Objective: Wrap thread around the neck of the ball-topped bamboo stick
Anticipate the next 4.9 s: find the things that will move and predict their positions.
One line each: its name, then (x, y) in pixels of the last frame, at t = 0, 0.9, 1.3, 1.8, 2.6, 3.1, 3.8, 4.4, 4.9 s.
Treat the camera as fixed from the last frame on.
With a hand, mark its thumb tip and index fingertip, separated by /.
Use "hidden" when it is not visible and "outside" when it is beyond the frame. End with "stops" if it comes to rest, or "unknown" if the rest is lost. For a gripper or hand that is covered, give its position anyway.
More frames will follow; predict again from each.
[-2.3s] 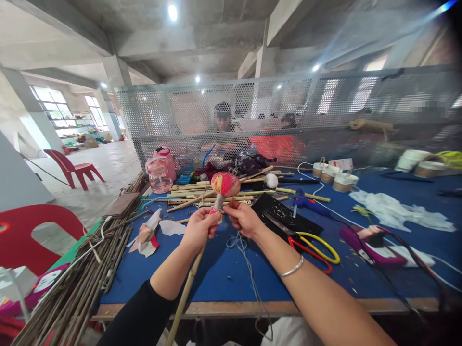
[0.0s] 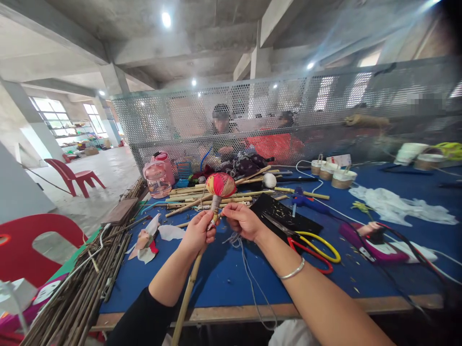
bamboo stick with red and yellow ball top: (197, 263) (207, 264) (198, 265) (199, 266) (198, 265) (197, 265) (198, 266) (195, 266) (199, 267)
left hand: (216, 210)/(215, 216) (226, 221)/(218, 214) (218, 214)/(210, 219) (218, 213)/(211, 220) (218, 211)/(213, 218) (216, 211)/(217, 218) (218, 212)/(213, 217) (211, 214)/(215, 219) (223, 217)/(215, 216)

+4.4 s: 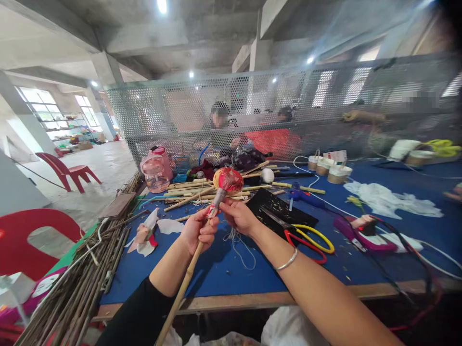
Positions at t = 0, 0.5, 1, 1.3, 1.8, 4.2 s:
grey thread: (234, 239) (235, 240) (236, 237) (236, 238) (237, 239) (221, 239)
left hand: (211, 208)/(215, 213) (222, 211)/(214, 210) (217, 208)/(214, 209) (216, 211)/(220, 215) (218, 207)/(211, 212) unknown

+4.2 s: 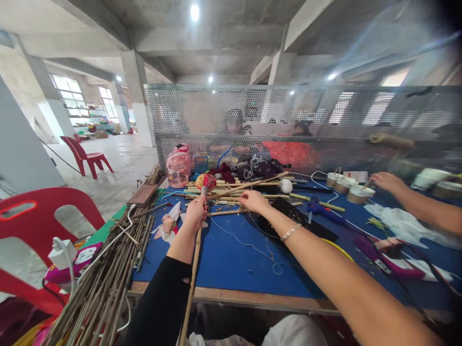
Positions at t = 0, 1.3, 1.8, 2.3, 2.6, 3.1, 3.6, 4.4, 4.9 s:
bamboo stick with red and yellow ball top: hidden hidden (200, 244) (209, 249) (215, 253) (223, 252) (226, 251) (219, 246) (229, 251)
grey thread: (238, 239) (255, 278) (248, 264) (243, 255) (241, 253) (246, 253) (257, 252) (255, 245) (259, 250)
right hand: (236, 200)/(240, 203) outside unknown

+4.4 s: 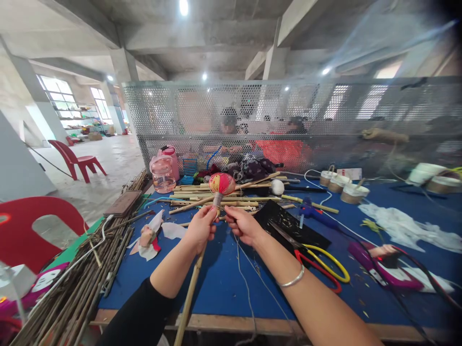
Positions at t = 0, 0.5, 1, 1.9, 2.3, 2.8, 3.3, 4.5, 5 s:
bamboo stick with red and yellow ball top: (199, 261) (208, 269) (201, 261) (206, 264) (202, 263) (205, 261) (201, 258) (207, 269) (212, 266)
grey thread: (239, 259) (242, 267) (247, 262) (246, 264) (248, 263) (250, 266) (247, 259) (245, 266) (246, 263)
left hand: (219, 206)/(219, 209) (224, 214)/(222, 227) (230, 204)/(225, 213) (234, 219)/(226, 215) (231, 212)/(223, 210) (231, 215)/(233, 221) (228, 211)/(220, 212) (232, 224)/(226, 218) (230, 223)/(227, 221)
right hand: (221, 206)/(228, 215) (231, 211)/(229, 213) (227, 205)/(230, 209) (227, 208)/(229, 215) (229, 209)/(234, 213) (231, 213)/(232, 214) (230, 210)/(234, 214) (225, 215)/(226, 219) (225, 214)/(228, 219)

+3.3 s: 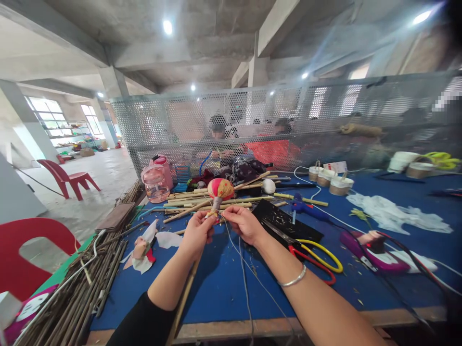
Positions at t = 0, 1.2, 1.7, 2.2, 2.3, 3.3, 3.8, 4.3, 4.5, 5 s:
bamboo stick with red and yellow ball top: (196, 264) (204, 275) (209, 271) (197, 265) (197, 265) (199, 271) (201, 273) (197, 270) (198, 269) (198, 274)
left hand: (219, 213)/(212, 215) (226, 226)/(219, 221) (224, 226)/(221, 224) (220, 216)/(213, 218) (220, 216)/(215, 218) (221, 216)/(214, 218) (227, 223)/(219, 222) (220, 218)/(211, 216) (221, 218)/(217, 220) (225, 221)/(216, 219)

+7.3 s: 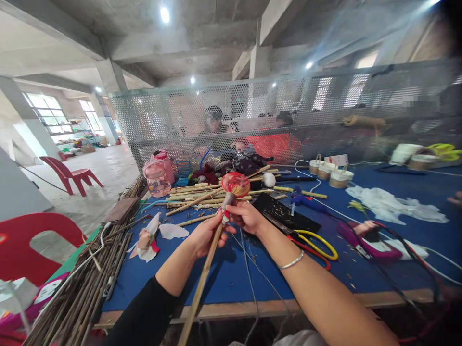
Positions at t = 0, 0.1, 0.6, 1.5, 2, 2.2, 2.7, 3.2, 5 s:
bamboo stick with red and yellow ball top: (209, 259) (210, 261) (196, 263) (204, 260) (197, 289) (197, 290) (195, 290) (202, 285) (207, 271)
grey thread: (245, 258) (245, 257) (246, 258) (243, 257) (247, 288) (243, 285) (238, 283) (244, 280) (245, 282)
left hand: (224, 210)/(229, 219) (226, 212)/(225, 215) (220, 208)/(212, 211) (227, 217)/(218, 214) (219, 224)/(216, 223) (218, 226)/(216, 234) (211, 230)/(215, 238) (221, 229)/(214, 230) (227, 230)/(216, 217)
right hand: (224, 208)/(227, 210) (222, 208)/(227, 212) (221, 207)/(227, 211) (217, 211)/(223, 214) (213, 221)/(222, 225) (210, 222)/(219, 228) (213, 229)/(213, 228) (216, 227)/(223, 228) (216, 217)/(223, 220)

